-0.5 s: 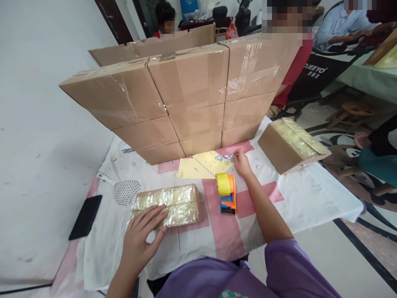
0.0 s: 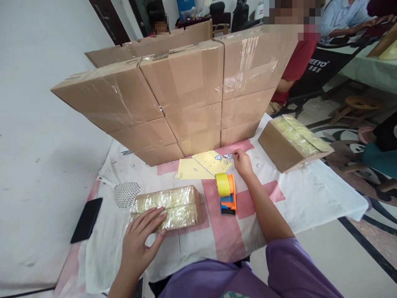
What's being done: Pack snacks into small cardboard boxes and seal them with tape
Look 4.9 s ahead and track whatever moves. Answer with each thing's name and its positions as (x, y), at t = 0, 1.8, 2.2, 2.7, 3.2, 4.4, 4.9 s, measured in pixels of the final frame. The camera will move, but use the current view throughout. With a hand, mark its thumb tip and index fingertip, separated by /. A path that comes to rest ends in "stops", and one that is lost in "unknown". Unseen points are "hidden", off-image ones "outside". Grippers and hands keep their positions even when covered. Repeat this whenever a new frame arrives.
small white and blue sticker: (229, 156) (227, 159) (229, 158) (238, 153) (205, 206) hidden hidden
left hand: (161, 227)/(167, 215) (209, 160)/(208, 160) (228, 161)/(228, 155) (216, 163)/(214, 156) (140, 191)/(134, 196) (142, 211)/(138, 201) (147, 214)/(142, 202)
right hand: (234, 155)/(232, 155) (225, 160)/(228, 154) (231, 157)/(234, 151) (236, 152)/(241, 150) (207, 201)/(205, 196) (202, 212)/(197, 212) (198, 237)/(203, 208)

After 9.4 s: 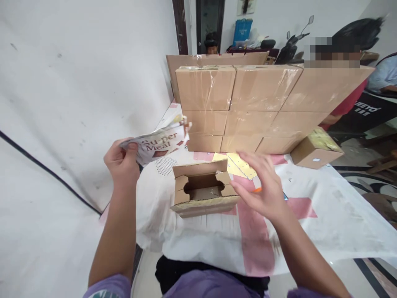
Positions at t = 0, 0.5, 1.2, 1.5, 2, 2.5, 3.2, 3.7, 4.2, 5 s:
orange and blue tape dispenser: (273, 193) (273, 193) (273, 193) (273, 193) (273, 193) (270, 197) (285, 236) (297, 237) (297, 255) (294, 232)
small cardboard box with notched flaps: (203, 190) (207, 195) (206, 194) (209, 198) (211, 199) (207, 202) stops
white Super Meal snack packet: (158, 142) (208, 167) (196, 200) (210, 198) hidden hidden hidden hidden hidden hidden
left hand: (138, 143)/(137, 142) (191, 187)/(177, 165) (176, 186)/(180, 177) (163, 227)/(182, 192) (211, 211)/(212, 193) (218, 207)/(215, 188) (284, 240)/(285, 217) (305, 245)/(302, 232) (295, 260)/(294, 222) (285, 261)/(285, 267)
right hand: (232, 179)/(233, 158) (222, 171)/(230, 177) (209, 205)/(213, 207) (249, 177)/(242, 163) (245, 201)/(237, 190) (256, 199)/(263, 196) (336, 254)/(321, 245) (307, 252)/(284, 226) (317, 260)/(288, 244) (309, 227)/(291, 213)

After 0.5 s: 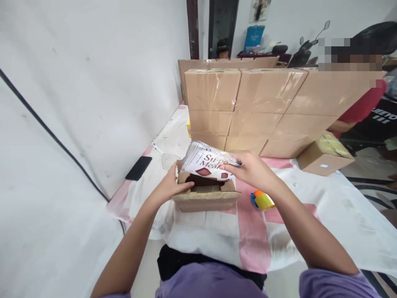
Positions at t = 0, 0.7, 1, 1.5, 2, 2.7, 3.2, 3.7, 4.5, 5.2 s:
orange and blue tape dispenser: (262, 200) (262, 200) (262, 200) (262, 200) (271, 199) (281, 235) (292, 235) (292, 253) (291, 232) (298, 227)
white Super Meal snack packet: (209, 162) (196, 194) (209, 193) hidden hidden hidden hidden hidden hidden hidden
strip of clear tape: hidden hidden hidden hidden hidden hidden hidden hidden (280, 265) (264, 263)
left hand: (192, 181)/(181, 160) (178, 180)/(183, 172) (163, 214)/(183, 185) (209, 206)/(211, 189) (217, 204)/(215, 185) (281, 240)/(283, 218) (300, 243)/(298, 230) (289, 258)/(291, 221) (280, 259)/(280, 267) (258, 254)/(259, 265)
right hand: (221, 166)/(229, 172) (208, 200)/(212, 203) (248, 175)/(243, 162) (243, 198)/(236, 187) (256, 200)/(264, 199) (332, 255)/(317, 246) (303, 252)/(282, 226) (312, 260)/(284, 244) (306, 227)/(290, 214) (342, 217)/(316, 216)

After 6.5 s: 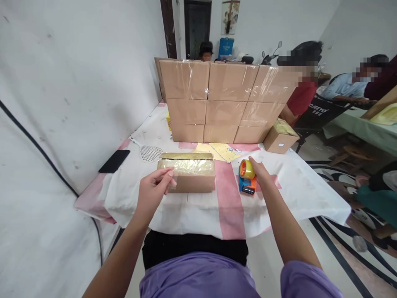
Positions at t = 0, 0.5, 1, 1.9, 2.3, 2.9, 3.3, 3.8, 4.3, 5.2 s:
orange and blue tape dispenser: (256, 185) (247, 172) stops
small cardboard box with notched flaps: (187, 171) (187, 171) (187, 171) (187, 171) (187, 171) (187, 171) (187, 171) (187, 171) (187, 171) (178, 169)
small white and blue sticker: hidden hidden hidden hidden hidden hidden hidden hidden (236, 148) (210, 168)
strip of clear tape: (176, 172) (187, 170) (176, 159) hidden hidden hidden hidden hidden hidden hidden
left hand: (172, 172)/(175, 169) (185, 173)/(181, 162) (161, 173)/(148, 157) (183, 175)/(187, 171) (183, 176)/(187, 171) (183, 175)/(187, 171) (183, 174)/(186, 171) (183, 175)/(185, 171) (182, 175)/(185, 172) (177, 175)/(181, 171)

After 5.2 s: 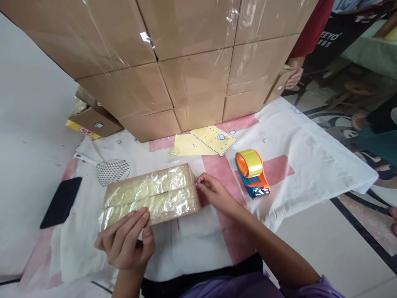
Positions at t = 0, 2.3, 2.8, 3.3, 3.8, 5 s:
small cardboard box with notched flaps: (151, 198) (283, 107) stops
small cardboard box with torn flaps: (96, 118) (96, 118) (96, 118) (89, 110) (69, 147) (174, 177)
yellow snack carton: (81, 129) (81, 129) (81, 129) (61, 136) (24, 149) (143, 168)
small white and blue sticker: (99, 125) (99, 125) (99, 125) (100, 125) (69, 178) (144, 213)
left hand: (146, 221)/(149, 214) (126, 138)/(129, 137) (68, 144)/(69, 143) unknown
right hand: (196, 184)/(199, 187) (281, 105)/(284, 103) (113, 139)/(118, 142) (91, 123)/(98, 107) (70, 175)/(75, 160) (187, 180)/(192, 155)

